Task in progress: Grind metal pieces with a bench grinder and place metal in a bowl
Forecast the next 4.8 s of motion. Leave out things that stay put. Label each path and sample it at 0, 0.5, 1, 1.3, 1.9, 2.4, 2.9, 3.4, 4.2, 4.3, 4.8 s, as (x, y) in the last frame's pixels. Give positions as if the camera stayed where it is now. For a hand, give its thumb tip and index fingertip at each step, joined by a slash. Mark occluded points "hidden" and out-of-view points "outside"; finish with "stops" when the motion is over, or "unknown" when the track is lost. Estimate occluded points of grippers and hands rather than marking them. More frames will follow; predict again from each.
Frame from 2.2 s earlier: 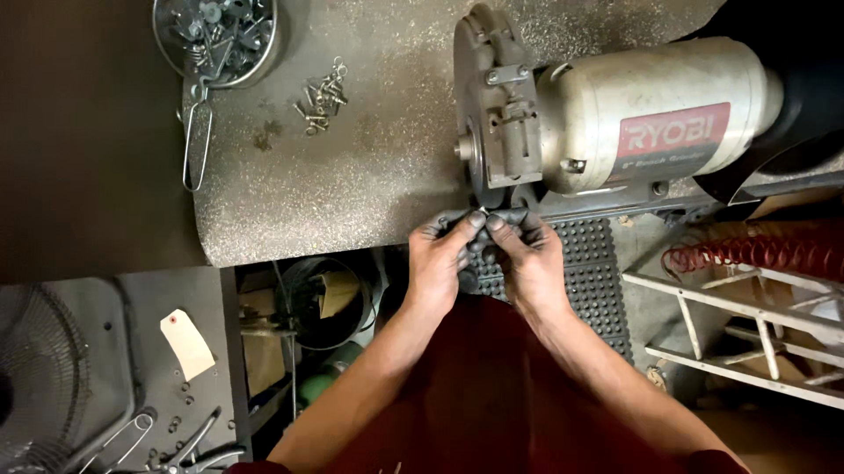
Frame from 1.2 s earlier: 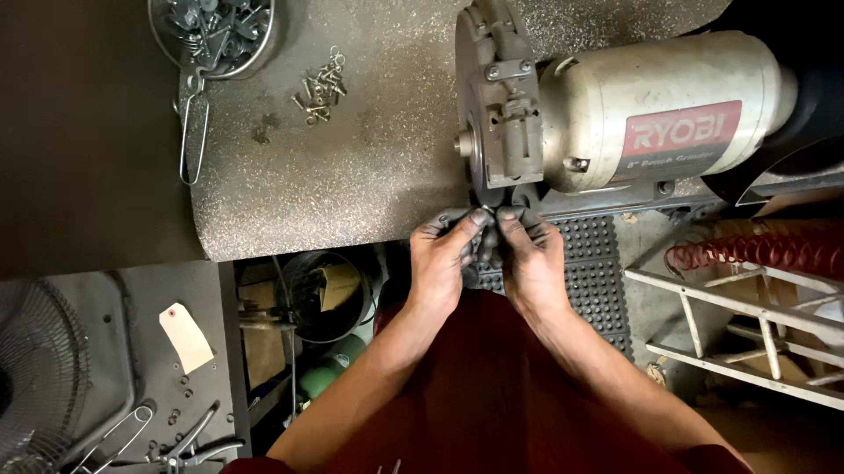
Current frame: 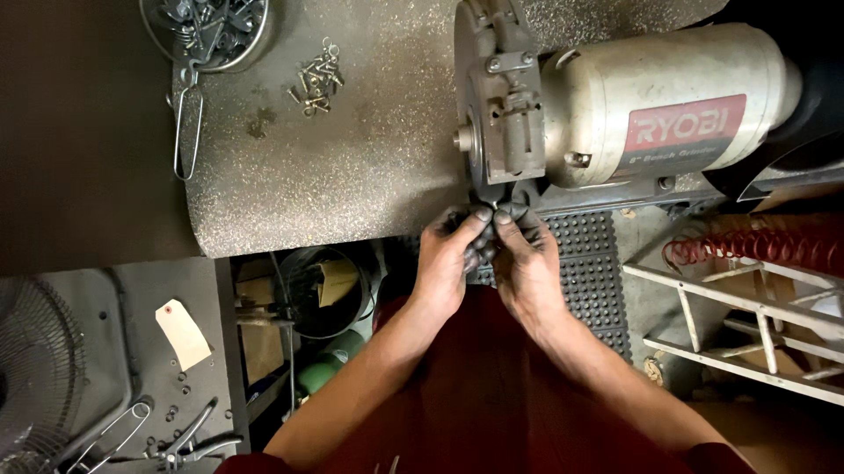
small metal screw: (493, 205) (497, 206) (487, 207) (485, 205) (485, 206) (491, 207) (489, 204) (492, 206) (500, 209) (503, 217) (495, 238)
small metal screw: hidden hidden hidden hidden hidden hidden hidden hidden hidden (448, 227) (459, 248)
left hand: (494, 208)/(486, 218) (494, 214)/(486, 217) (483, 210)/(480, 216) (490, 207)/(485, 207) (491, 210)/(486, 210) (491, 211)/(487, 213) (488, 211)/(485, 211) (488, 208)/(485, 211) (488, 217)/(492, 221) (490, 229)/(491, 221) (488, 243)/(490, 227)
right hand: (503, 211)/(496, 212) (505, 213)/(502, 211) (494, 215)/(493, 213) (495, 213)/(497, 213) (500, 209)/(490, 219) (505, 204)/(490, 226) (507, 199)/(493, 222) (507, 202)/(495, 225) (511, 212)/(496, 235) (517, 217)/(500, 239) (513, 237)/(500, 235)

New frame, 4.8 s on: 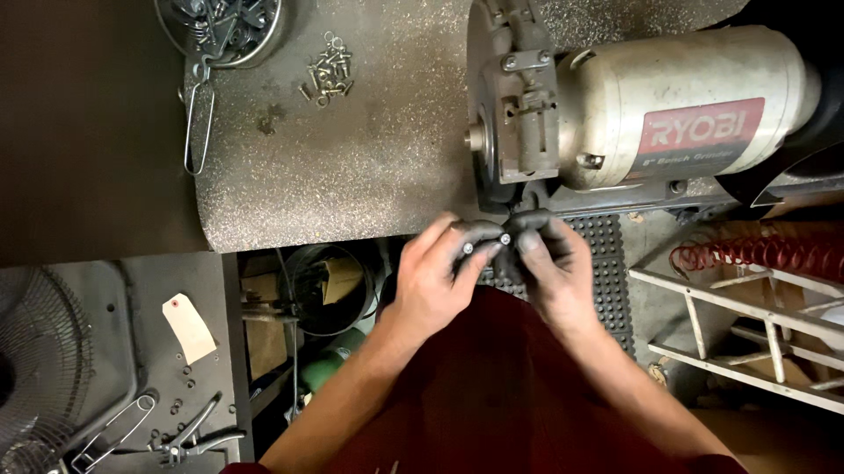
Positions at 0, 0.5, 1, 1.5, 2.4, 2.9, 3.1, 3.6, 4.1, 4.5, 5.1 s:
small metal screw: (505, 238) (495, 217) (495, 205) (490, 202) (486, 203) (483, 194) (485, 196) (484, 196) (487, 201) (486, 198) (497, 209)
small metal screw: (468, 248) (454, 222) (447, 205) (444, 205) (445, 198) (441, 194) (445, 196) (443, 198) (450, 201) (447, 203) (456, 211)
left hand: (498, 243)/(501, 227) (486, 223)/(481, 213) (486, 204)/(482, 204) (492, 201)/(488, 205) (470, 197)/(474, 205) (471, 191)/(472, 203) (477, 193)/(477, 205) (479, 196)/(481, 207) (479, 198)/(479, 206) (479, 200)/(479, 201) (492, 210)/(488, 210)
right hand: (523, 238)/(509, 235) (508, 224)/(504, 220) (502, 208)/(500, 215) (497, 212)/(497, 216) (502, 211)/(493, 219) (488, 206)/(485, 211) (491, 209)/(489, 213) (485, 205)/(485, 208) (489, 214)/(490, 219) (490, 207)/(491, 216) (500, 215)/(499, 222)

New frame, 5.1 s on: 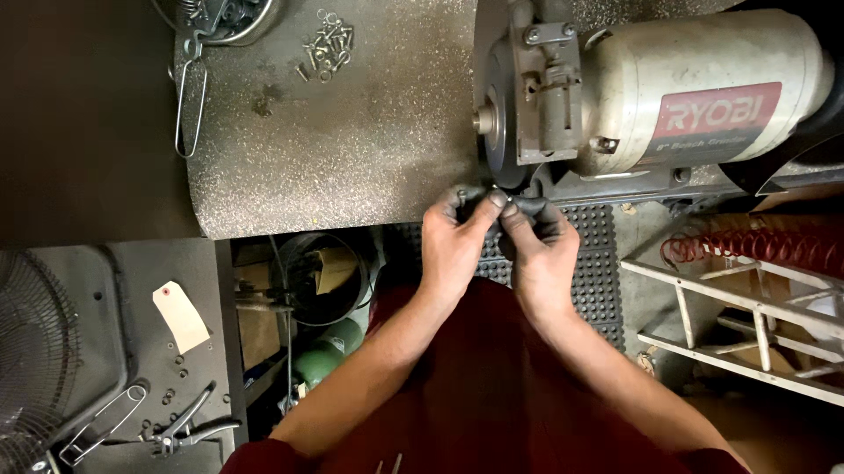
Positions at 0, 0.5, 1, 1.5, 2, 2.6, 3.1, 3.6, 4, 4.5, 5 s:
small metal screw: (504, 195) (492, 185) (498, 188) (497, 192) (489, 192) hidden hidden hidden (499, 241) (494, 200) (498, 188)
small metal screw: (462, 196) (454, 192) (460, 193) (457, 193) (451, 182) hidden hidden hidden hidden (447, 202) (453, 191)
left hand: (500, 196)/(495, 196) (489, 191)/(489, 190) (492, 194)/(491, 195) (489, 191)/(491, 195) (483, 186)/(482, 180) (461, 218)/(458, 209) (502, 223)/(497, 216) (511, 217)/(500, 216) (489, 240)/(488, 246) (485, 202)/(486, 197) (489, 188)/(491, 187)
right hand: (507, 201)/(506, 208) (501, 197)/(498, 201) (506, 199)/(504, 204) (502, 205)/(498, 206) (490, 188)/(490, 196) (492, 215)/(485, 215) (504, 247)/(500, 244) (518, 242)/(510, 244) (513, 238)/(512, 229) (504, 204)/(504, 206) (507, 190)/(506, 198)

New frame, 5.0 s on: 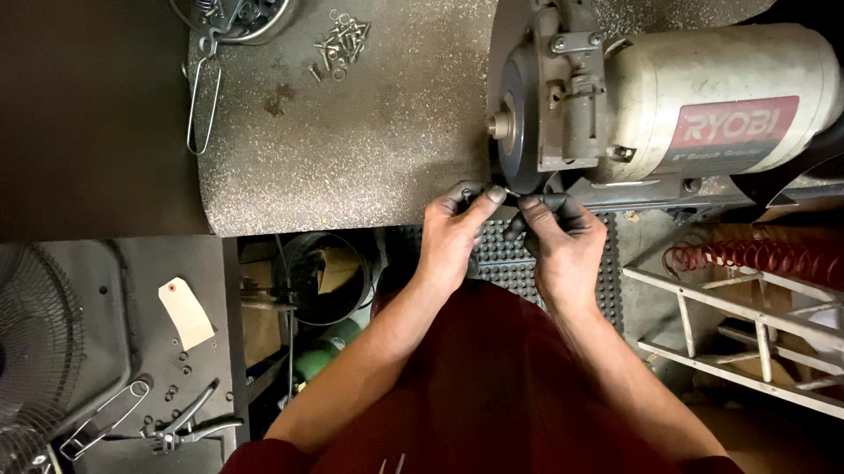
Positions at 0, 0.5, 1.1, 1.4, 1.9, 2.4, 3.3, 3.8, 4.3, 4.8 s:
small metal screw: (512, 194) (514, 193) (466, 202) (344, 126) hidden hidden hidden hidden hidden hidden
small metal screw: (466, 195) (467, 194) (363, 183) (310, 178) (222, 168) (391, 174) (513, 193) (517, 194) (518, 193) (510, 192)
left hand: (503, 193)/(503, 192) (507, 192)/(504, 195) (455, 193)/(446, 191) (328, 217)/(337, 202) (226, 165)/(215, 143) (396, 184)/(396, 175) (499, 187)/(495, 191) (498, 188)/(491, 196) (501, 177)/(495, 190) (504, 187)/(499, 196)
right hand: (520, 195)/(519, 204) (522, 195)/(519, 203) (477, 215)/(478, 218) (348, 139)/(364, 148) (240, 134)/(261, 129) (390, 191)/(407, 198) (536, 201)/(527, 220) (546, 186)/(520, 212) (547, 186)/(521, 219) (527, 207)/(520, 216)

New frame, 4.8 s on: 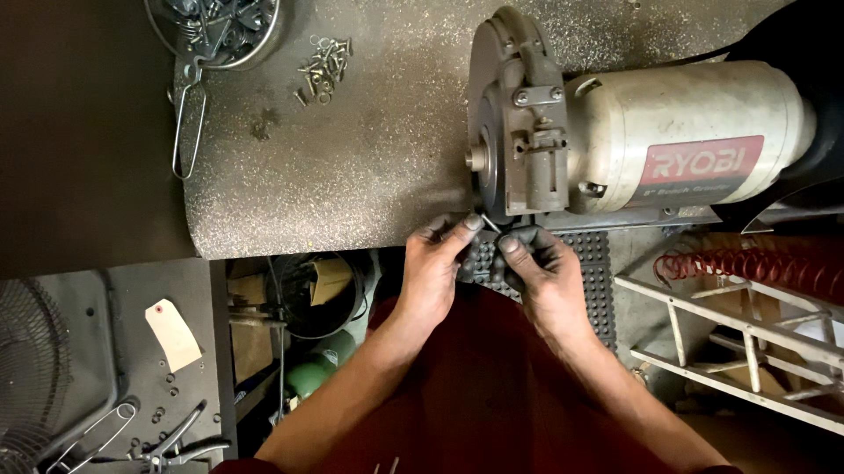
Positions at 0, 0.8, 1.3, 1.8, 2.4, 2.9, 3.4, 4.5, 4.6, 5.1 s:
left hand: (482, 219)/(479, 226) (483, 225)/(479, 229) (484, 224)/(482, 226) (506, 241)/(504, 234) (505, 238)/(502, 237) (508, 237)/(504, 234) (510, 239)/(507, 238) stops
right hand: (505, 238)/(500, 245) (524, 220)/(507, 253) (531, 217)/(516, 259) (508, 245)/(512, 242) (516, 249)/(516, 263) (520, 250)/(517, 265) (518, 252)/(517, 253) (527, 251)/(521, 263) (534, 249)/(520, 269) (520, 251)/(526, 250)

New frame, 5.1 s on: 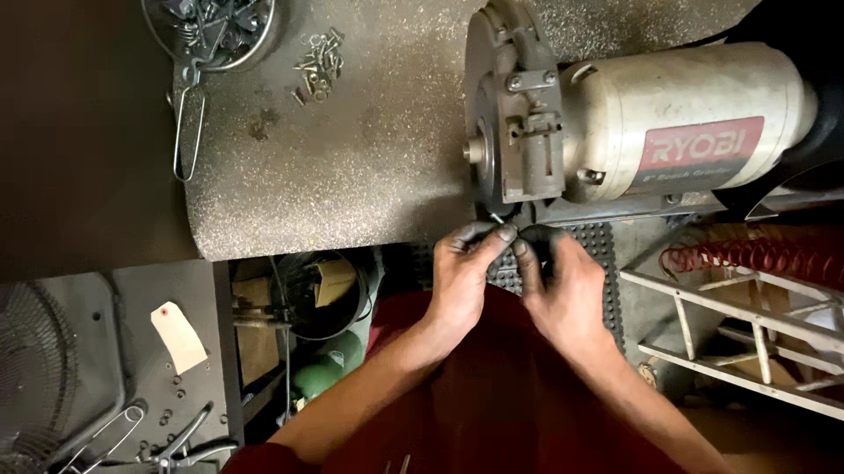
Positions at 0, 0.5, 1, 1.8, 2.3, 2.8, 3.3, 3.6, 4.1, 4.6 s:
small metal screw: (498, 220) (499, 219) (507, 222) (496, 233) (440, 250) (203, 71) hidden hidden hidden hidden
small metal screw: hidden hidden hidden hidden hidden hidden hidden hidden (347, 147) (441, 248)
left hand: (517, 232)/(512, 231) (514, 228)/(511, 232) (520, 238)/(518, 242) (495, 246)/(491, 245) (423, 249)/(417, 246) (209, 91)/(189, 109) (318, 91)/(313, 81) (326, 90)/(317, 80) (344, 144)/(354, 145) (428, 248)/(435, 239)
right hand: (521, 242)/(527, 241) (536, 239)/(526, 264) (531, 235)/(513, 256) (517, 243)/(498, 269) (449, 243)/(437, 267) (317, 237)/(329, 250) (310, 223)/(324, 227) (328, 225)/(341, 230) (362, 187)/(372, 191) (449, 252)/(435, 249)

